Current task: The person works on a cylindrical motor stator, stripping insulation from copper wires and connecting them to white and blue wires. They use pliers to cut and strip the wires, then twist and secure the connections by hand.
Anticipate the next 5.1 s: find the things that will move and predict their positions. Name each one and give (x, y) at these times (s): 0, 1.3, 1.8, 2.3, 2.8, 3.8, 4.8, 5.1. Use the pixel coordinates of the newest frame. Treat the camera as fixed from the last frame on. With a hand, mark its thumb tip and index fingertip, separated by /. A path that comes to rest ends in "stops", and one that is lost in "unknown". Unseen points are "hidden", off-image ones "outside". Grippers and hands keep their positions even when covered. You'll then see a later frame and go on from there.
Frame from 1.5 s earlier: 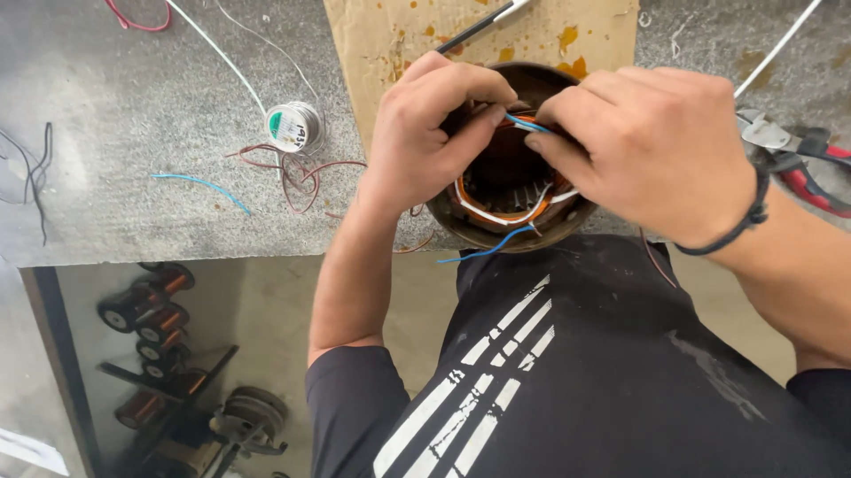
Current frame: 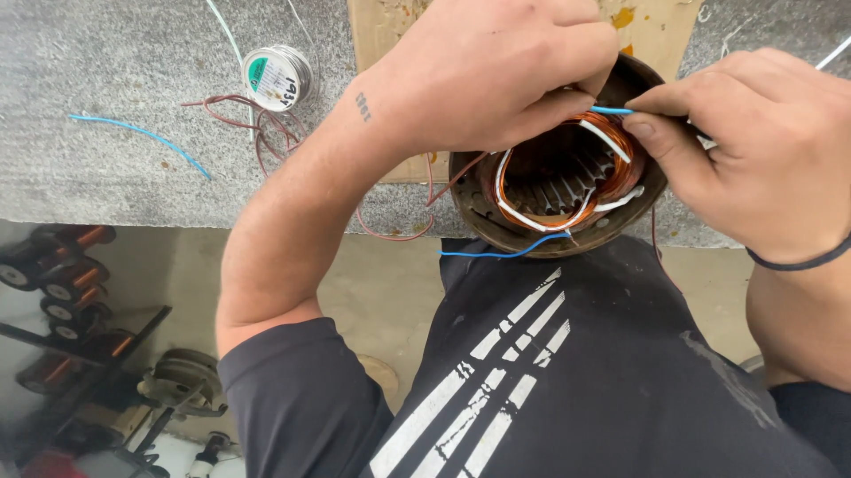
long blue lead wire: (613, 110) (604, 118) (606, 124) (617, 126) (610, 126) (611, 128) (627, 107) (629, 102)
left hand: (594, 90)/(570, 79) (551, 105)/(546, 102) (560, 61)/(540, 91) (572, 98)/(541, 118) (554, 95)/(555, 79) (564, 116)/(553, 112) (573, 108)/(567, 114) (592, 105)/(571, 106)
right hand: (630, 100)/(645, 101) (625, 104)/(632, 119) (626, 114)/(635, 123) (627, 120)/(640, 120) (626, 122)/(632, 130) (637, 125)/(639, 127) (658, 105)/(663, 87) (660, 102)/(668, 83)

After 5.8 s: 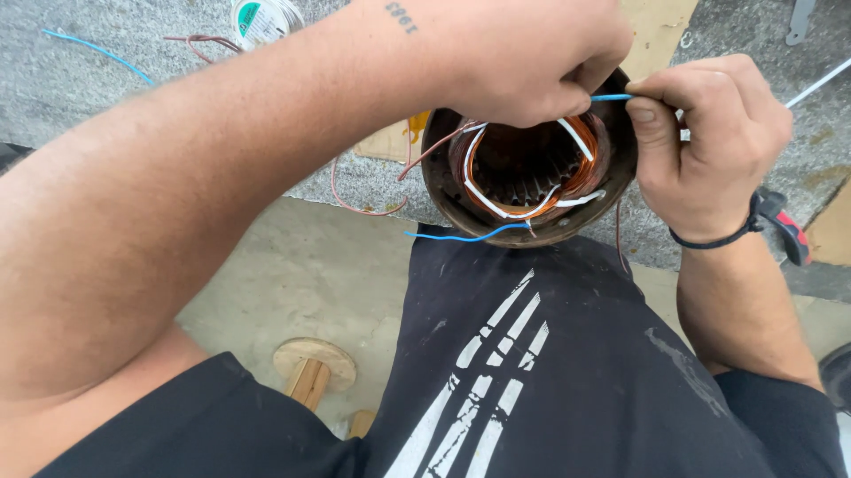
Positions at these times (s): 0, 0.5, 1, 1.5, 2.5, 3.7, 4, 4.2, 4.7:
cylindrical motor stator with copper windings: (528, 149) (529, 150) (531, 151) (529, 152) (546, 158) (544, 166) (550, 168) (548, 165) (554, 115)
long blue lead wire: (613, 97) (597, 109) (605, 112) (608, 110) (631, 94) (624, 90) (631, 102) (631, 104) (621, 102)
left hand: (569, 99)/(565, 96) (561, 77)/(542, 73) (572, 89)/(557, 84) (565, 83)/(551, 82) (561, 94)/(553, 124) (560, 99)/(542, 115) (572, 95)/(560, 121) (570, 93)/(555, 120) (565, 67)/(552, 72)
right hand: (642, 90)/(646, 87) (625, 118)/(629, 106) (636, 115)/(641, 107) (640, 109)/(643, 103) (662, 87)/(658, 88) (656, 81)/(643, 80) (657, 97)/(648, 95) (656, 101)/(651, 97) (633, 114)/(642, 97)

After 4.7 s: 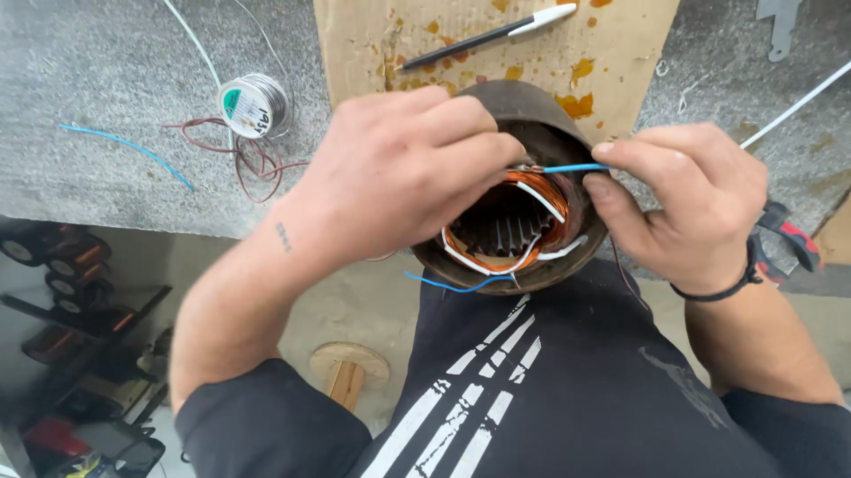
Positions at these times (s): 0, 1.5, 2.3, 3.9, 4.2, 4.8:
cylindrical motor stator with copper windings: (508, 194) (506, 171) (509, 167) (513, 216) stops
long blue lead wire: (577, 167) (746, 129) hidden (677, 145) (723, 173) (676, 172)
left hand: (512, 152)/(502, 152) (509, 141)/(530, 143) (492, 191)/(498, 166) (525, 181)/(520, 168) (520, 187)/(523, 178) (482, 186)/(500, 174)
right hand: (596, 167)/(605, 149) (568, 164)/(567, 157) (559, 165)/(553, 162) unknown

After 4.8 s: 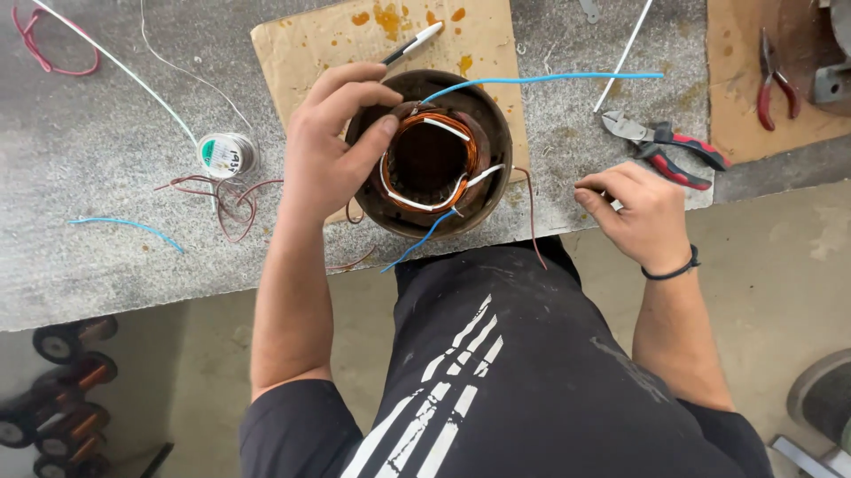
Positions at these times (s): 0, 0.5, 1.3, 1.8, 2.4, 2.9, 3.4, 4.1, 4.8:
cylindrical motor stator with copper windings: (428, 155) (427, 164) (427, 164) (417, 167) (424, 165) (423, 169) (421, 167) (413, 167) (413, 167)
long blue lead wire: (543, 78) (543, 78) (543, 78) (450, 116) hidden hidden (477, 117) (514, 131) (522, 135)
long white insulating sleeve: (624, 56) (624, 56) (652, 82) (624, 51) (628, 75) (487, 104) (589, 161) (547, 139) (551, 140)
left hand: (390, 117)/(397, 102) (347, 245)/(349, 238) (361, 168)/(371, 161) (408, 114)/(424, 105) (418, 124)/(429, 109) stops
right hand: (579, 186)/(581, 189) (635, 94)/(627, 92) (683, 101)/(671, 59) (512, 65)/(492, 110) (519, 76)/(508, 127) (500, 94)/(518, 97) (539, 134)/(548, 130) (554, 149)/(542, 141) (559, 147)/(553, 140)

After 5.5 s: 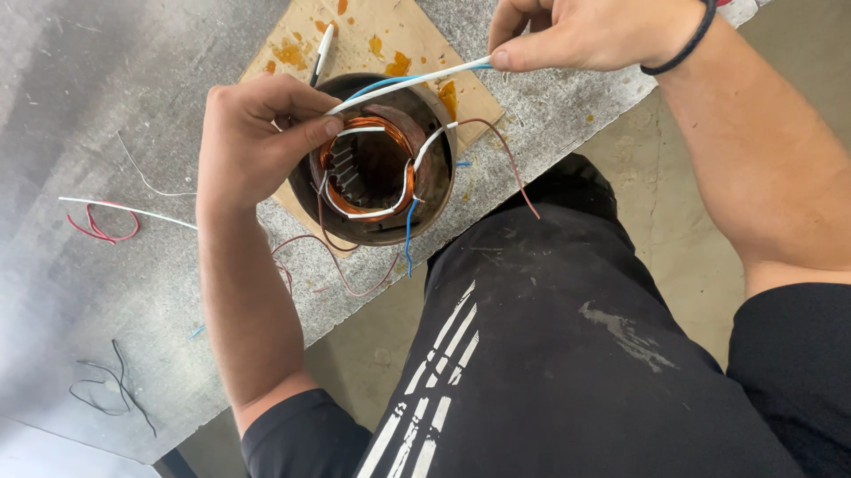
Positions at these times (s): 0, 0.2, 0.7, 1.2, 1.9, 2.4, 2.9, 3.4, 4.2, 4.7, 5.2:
long blue lead wire: (392, 82) (389, 82) (414, 68) (427, 63) outside stops
long white insulating sleeve: (476, 62) (476, 60) (466, 54) (458, 59) outside outside outside outside outside outside outside
red and black cutting pliers: (722, 3) (722, 3) (722, 3) (722, 3) (722, 3) (722, 3) (722, 3) outside (690, 117) (682, 113) (663, 119)
left hand: (342, 123)/(333, 108) (340, 124)/(334, 110) (338, 122)/(331, 113) (341, 122)/(332, 112) (562, 205)/(548, 201) (640, 183)/(635, 183) (633, 163)/(631, 156) (612, 159)/(609, 171) (650, 124)/(649, 130) (646, 120)/(649, 130) (625, 128)/(625, 133)
right hand: (497, 62)/(492, 58) (496, 60)/(492, 51) (490, 59)/(480, 49) (481, 64)/(475, 60) (573, 218)/(577, 186) (647, 160)/(659, 150) (664, 135)/(655, 134) (643, 35)/outside (703, 131)/(657, 78) (682, 123)/(639, 91) (650, 142)/(633, 113)

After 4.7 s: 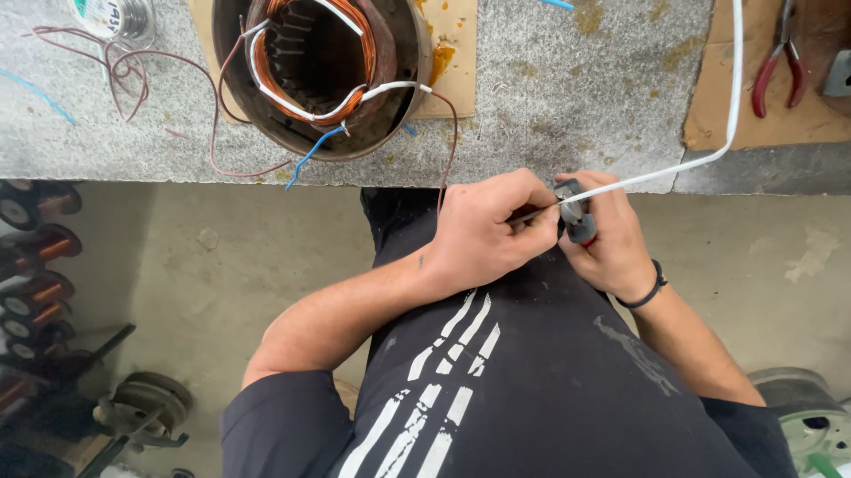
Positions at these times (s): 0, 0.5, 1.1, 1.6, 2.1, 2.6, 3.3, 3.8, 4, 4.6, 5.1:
long blue lead wire: (557, 4) (557, 4) (557, 4) (557, 4) (557, 4) (557, 4) (557, 4) (557, 4) outside outside outside
long white insulating sleeve: (735, 104) (710, 111) (677, 94) (514, 71) outside stops
short white sleeve piece: hidden hidden hidden hidden (519, 212) (531, 252) (488, 178) (628, 97) (640, 42) (617, 29) (619, 31)
red and black cutting pliers: (577, 216) (564, 210) (554, 204) (549, 206) (618, 116) stops
left hand: (553, 203)/(549, 212) (537, 197)/(533, 200) (520, 196)/(517, 199) (508, 210)/(508, 211) (513, 217)/(521, 203) (530, 264)/(524, 247) (420, 173)/(437, 168) (524, 17)/(530, 27) outside outside outside
right hand: (571, 223)/(565, 178) (543, 220)/(550, 190) (533, 216)/(543, 184) (543, 224)/(530, 184) (602, 146)/(641, 90) (537, 253)/(543, 245) (535, 178)/(544, 162) (636, 97)/(635, 64) (663, 35)/(648, 19) (636, 24)/(629, 6) (638, 27)/(630, 14)

